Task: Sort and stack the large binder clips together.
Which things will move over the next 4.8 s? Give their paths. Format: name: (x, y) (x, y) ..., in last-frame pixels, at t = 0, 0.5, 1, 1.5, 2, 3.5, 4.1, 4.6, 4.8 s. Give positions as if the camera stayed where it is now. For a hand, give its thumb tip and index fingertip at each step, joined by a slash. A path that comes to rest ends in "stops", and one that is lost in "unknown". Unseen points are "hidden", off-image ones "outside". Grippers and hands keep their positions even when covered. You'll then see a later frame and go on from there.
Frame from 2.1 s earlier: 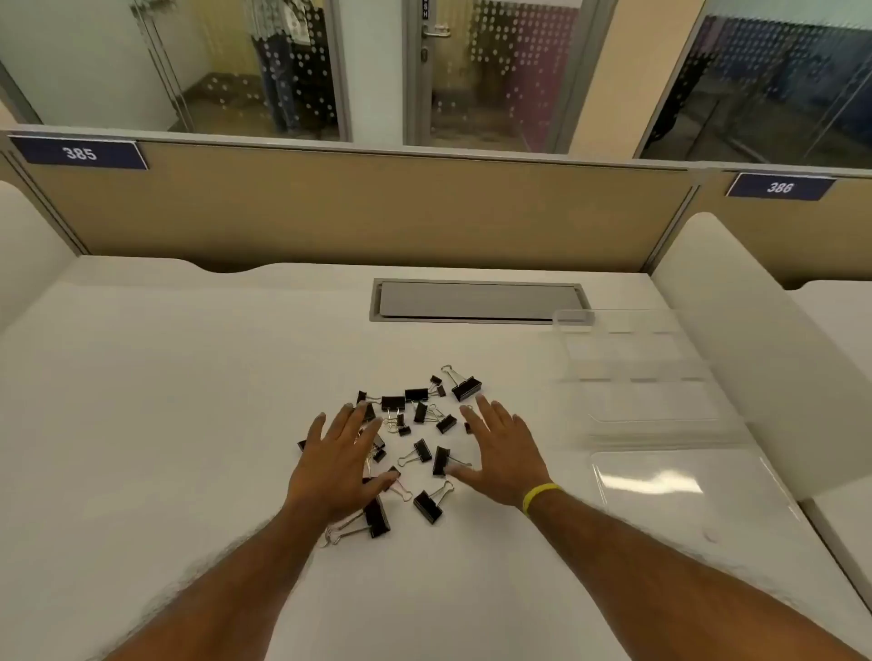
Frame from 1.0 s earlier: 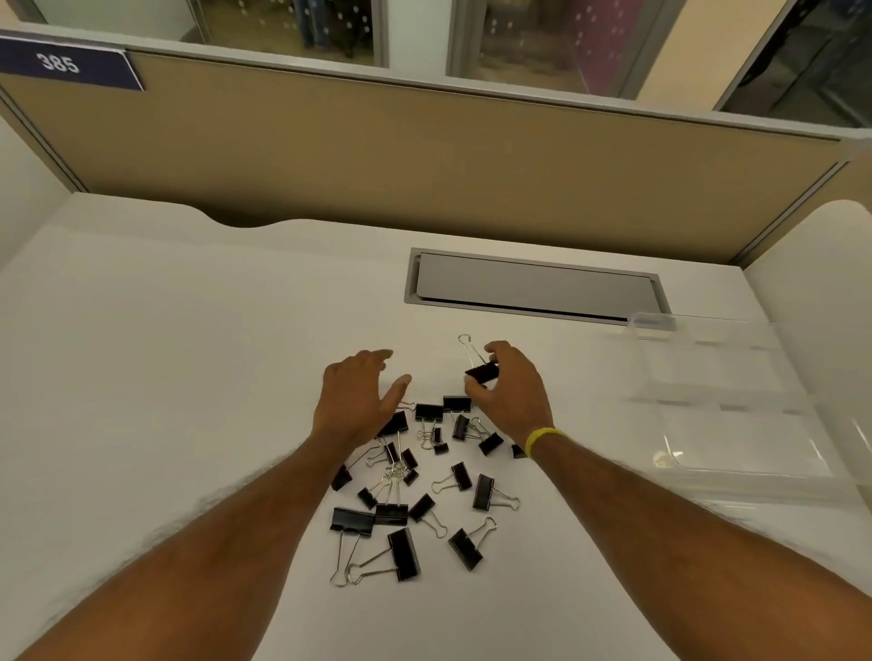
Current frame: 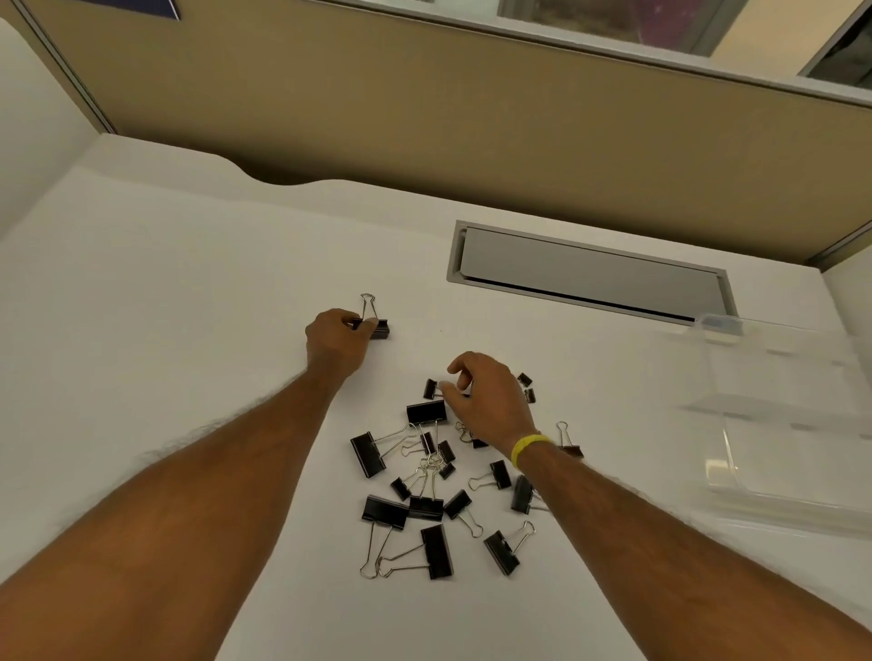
large black binder clip: (426, 412) (421, 416) (445, 408) (439, 391) (412, 327) stops
medium black binder clip: (469, 404) (469, 404) (469, 404) (469, 404) (469, 404) (463, 419) (519, 353) (507, 329) (509, 328)
left hand: (371, 318)/(360, 322) (349, 315)/(336, 322) (351, 360)/(344, 363) (377, 371)/(371, 367) (366, 355)/(352, 338) (431, 399)/(422, 380) (449, 371)/(441, 353) (461, 373)/(452, 358) (480, 385)/(476, 368)
right hand: (441, 385)/(450, 377) (456, 421)/(402, 398) (457, 421)/(436, 390) (452, 387)/(455, 390) (421, 325)/(427, 330) (465, 419)/(466, 410) (516, 342)/(525, 336) (503, 318)/(517, 322) (522, 325)/(524, 328)

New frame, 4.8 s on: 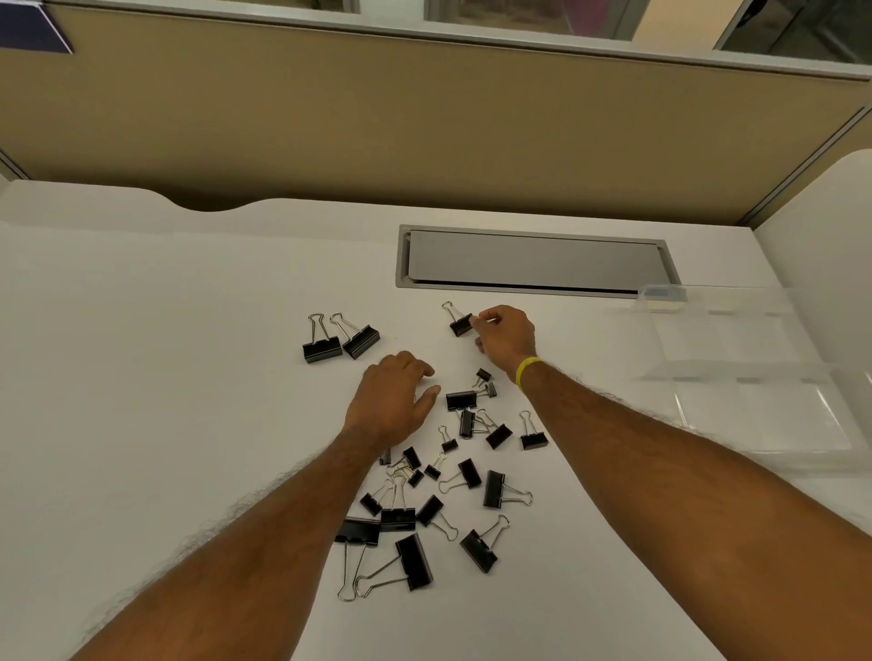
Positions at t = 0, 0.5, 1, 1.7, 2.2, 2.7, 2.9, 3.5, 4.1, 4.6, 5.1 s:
medium black binder clip: (461, 401) (464, 403) (441, 396) (460, 388) (483, 338) stops
medium black binder clip: (478, 549) (478, 549) (478, 549) (478, 549) (478, 549) (478, 549) (478, 549) (478, 549) (484, 558) (450, 507) (447, 483)
left hand: (438, 387)/(434, 370) (453, 404)/(471, 385) (439, 404)/(447, 376) (447, 374)/(439, 379) (435, 359)/(431, 353) (439, 375)/(436, 365) (437, 390)/(433, 378) (430, 506)/(432, 488) (475, 539)/(473, 534) (443, 497)/(444, 486) (438, 470)/(439, 459)
right hand: (474, 321)/(477, 323) (485, 396)/(476, 382) (494, 397)/(481, 382) (464, 368)/(459, 365) (488, 322)/(485, 319) (499, 341)/(499, 326) (499, 379)/(494, 365) (471, 535)/(485, 509) (476, 582)/(488, 567) (498, 522)/(518, 490) (490, 509)/(506, 473)

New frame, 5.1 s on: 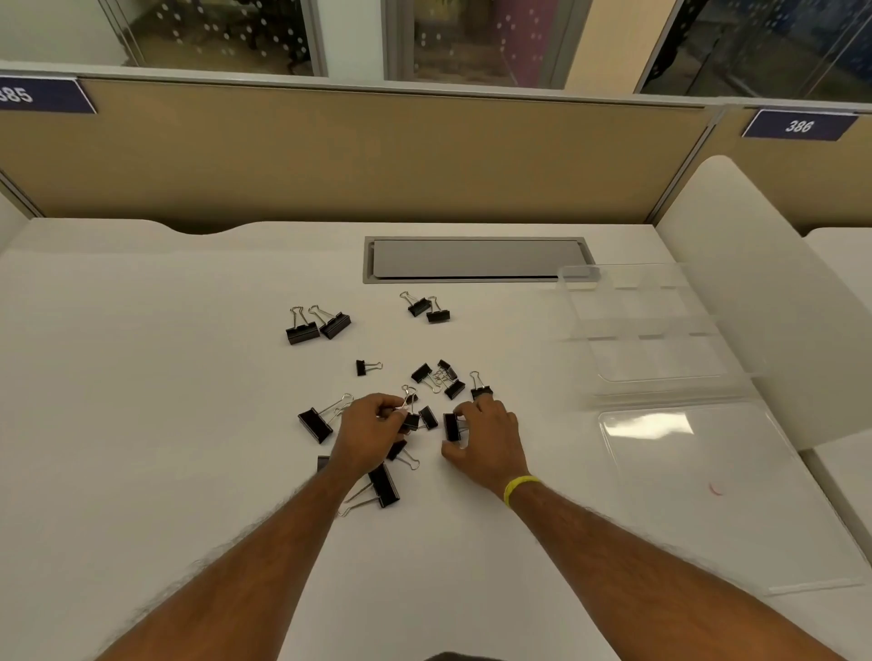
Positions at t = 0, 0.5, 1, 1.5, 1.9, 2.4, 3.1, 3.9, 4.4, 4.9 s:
medium black binder clip: (409, 423) (415, 344) (421, 323) stops
medium black binder clip: (452, 427) (451, 347) (431, 305) (428, 312) stops
small black binder clip: (454, 388) (454, 388) (454, 388) (454, 388) (454, 388) (454, 388) (467, 393) (497, 346) stops
small black binder clip: (481, 393) (481, 393) (481, 393) (481, 393) (481, 393) (481, 393) (481, 393) (481, 393) (499, 381) (510, 362)
small black binder clip: (421, 372) (421, 372) (421, 372) (421, 372) (421, 372) (421, 372) (423, 375) (419, 379) (450, 347) (479, 345)
left hand: (400, 410)/(401, 404) (402, 341)/(404, 331) (412, 316)/(408, 312) (405, 319)/(396, 316) (400, 356)/(396, 342) (402, 390)/(402, 371) (406, 387)/(428, 362) (417, 380)/(429, 365) (468, 348)/(455, 340) (491, 349)/(481, 342)
right hand: (444, 440)/(457, 414) (450, 361)/(454, 330) (439, 316)/(431, 293) (443, 321)/(436, 294) (459, 362)/(455, 335) (453, 405)/(448, 389) (460, 393)/(466, 383) (486, 350)/(497, 342) (489, 384)/(495, 371) (498, 370)/(508, 350)

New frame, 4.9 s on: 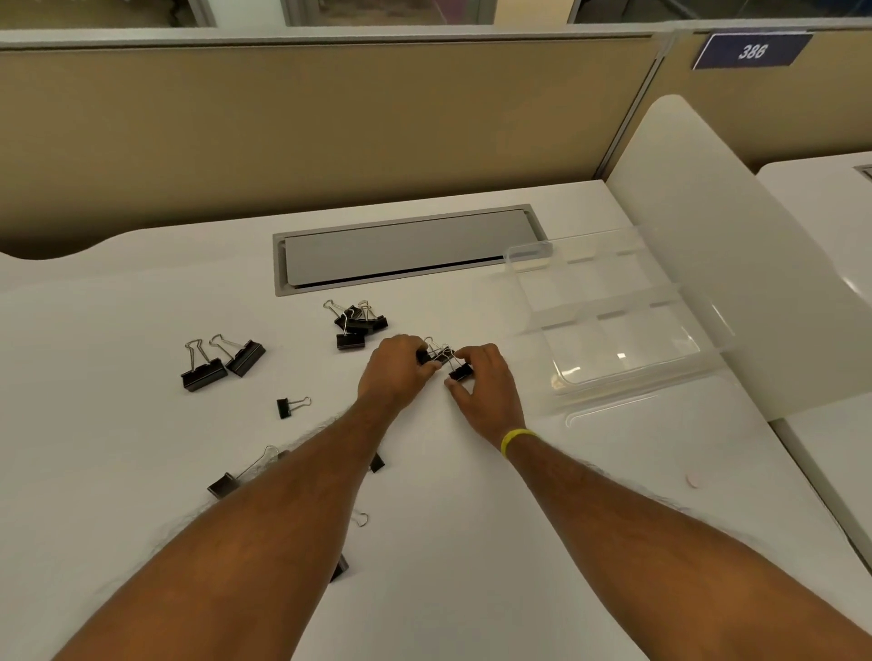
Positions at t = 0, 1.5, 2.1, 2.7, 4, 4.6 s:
small black binder clip: (377, 463) (385, 466) (460, 372) (439, 381) stops
small black binder clip: (283, 408) (283, 408) (283, 408) (283, 408) (310, 411) (451, 472)
tiny black binder clip: (385, 387) (385, 387) (385, 387) (385, 387) (450, 455) (456, 541)
tiny black binder clip: (395, 397) (395, 397) (395, 397) (395, 397) hidden (464, 551)
left hand: (437, 362)/(425, 352) (326, 544)/(304, 473) (371, 476)/(352, 425) (366, 478)/(350, 429) (317, 413)/(317, 401) (460, 476)/(453, 455)
right hand: (448, 384)/(456, 359) (390, 475)/(377, 465) (448, 382)/(458, 372) (436, 399)/(441, 375) (451, 479)/(444, 474) (453, 554)/(449, 534)

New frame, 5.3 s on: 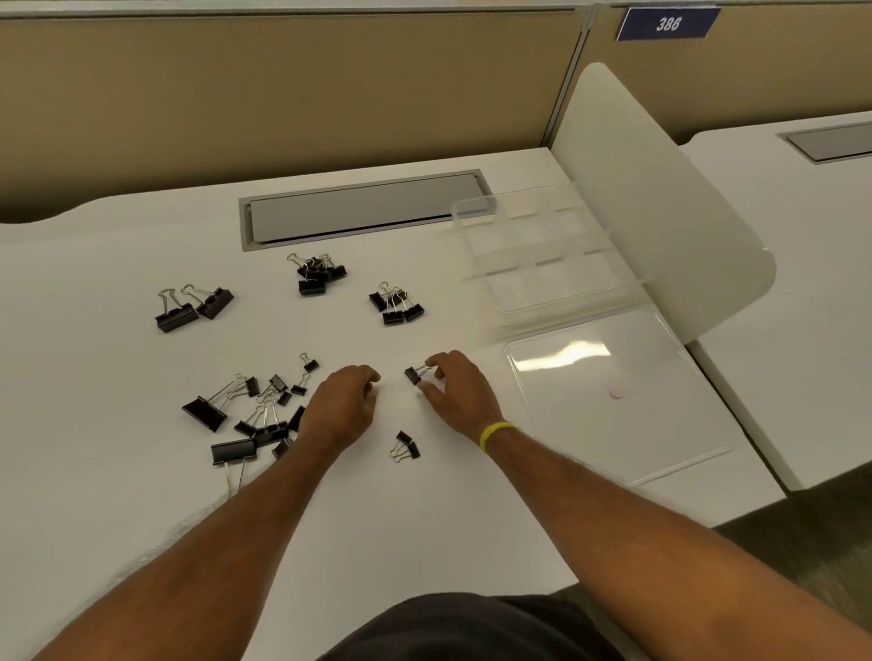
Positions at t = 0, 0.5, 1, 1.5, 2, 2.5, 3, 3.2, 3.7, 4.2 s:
small black binder clip: (297, 418) (297, 418) (297, 418) (297, 418) (301, 421) (327, 384) (355, 346) (387, 316) (403, 303) (415, 310)
small black binder clip: (413, 375) (419, 399) (421, 379) (420, 375) stops
tiny black binder clip: (413, 450) (410, 445) (404, 453) (399, 461) stops
left hand: (371, 388)/(376, 379) (422, 453)/(398, 429) (416, 458)/(405, 434) (375, 441)/(371, 412) (238, 445)/(256, 423) (321, 411)/(333, 392) (346, 342)/(351, 337) (348, 341)/(355, 324) (306, 333)/(313, 317) (184, 390)/(182, 372)
right hand: (424, 382)/(429, 364) (437, 398)/(423, 388) (417, 386)/(420, 376) (388, 397)/(383, 381) (309, 433)/(313, 406) (346, 430)/(344, 424) (353, 338)/(363, 335) (373, 322)/(379, 314) (402, 292)/(403, 282) (327, 361)/(326, 346)

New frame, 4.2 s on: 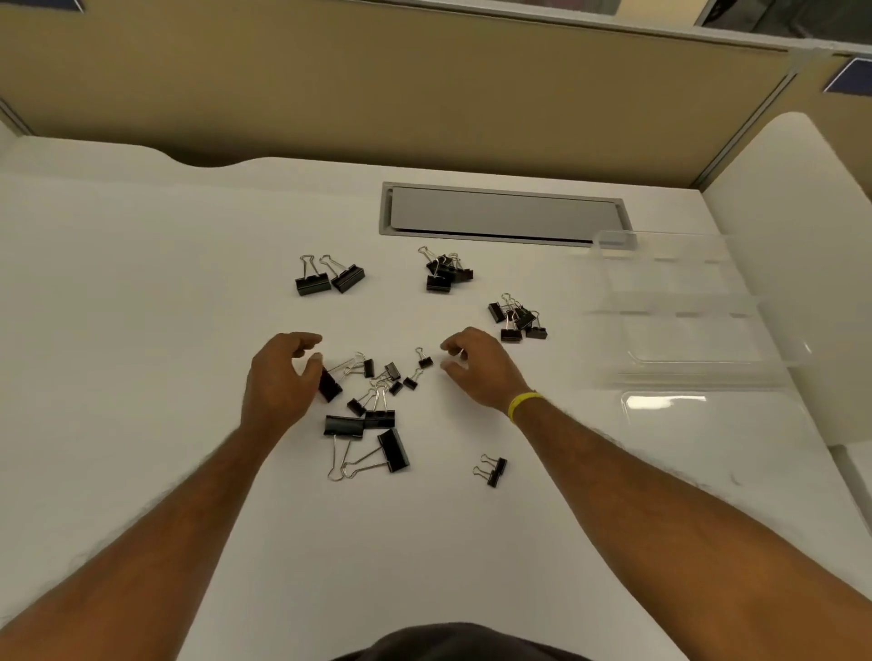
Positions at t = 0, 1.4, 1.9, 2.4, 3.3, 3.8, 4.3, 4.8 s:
tiny black binder clip: (425, 363) (448, 388) (500, 448) (503, 458) stops
tiny black binder clip: (410, 383) (435, 389) (486, 453) (490, 465) stops
tiny black binder clip: (395, 387) (422, 393) (472, 448) (477, 464) stops
small black binder clip: (392, 371) (392, 371) (392, 371) (392, 371) (392, 371) (412, 379) (459, 388) (510, 399)
small black binder clip: (368, 368) (368, 368) (368, 368) (368, 368) (368, 368) (404, 372) (438, 382) (519, 405)
left hand: (315, 357)/(316, 340) (423, 398)/(424, 388) (476, 458)/(487, 443) (478, 471)/(487, 435) (355, 390)/(354, 353) (354, 380)/(356, 358) (404, 398)/(412, 371) (459, 418)/(464, 386)
right hand: (444, 363)/(444, 348) (447, 403)/(439, 385) (525, 443)/(504, 438) (544, 456)/(514, 443) (399, 393)/(383, 348) (421, 381)/(406, 365) (443, 397)/(433, 387) (506, 411)/(510, 379)

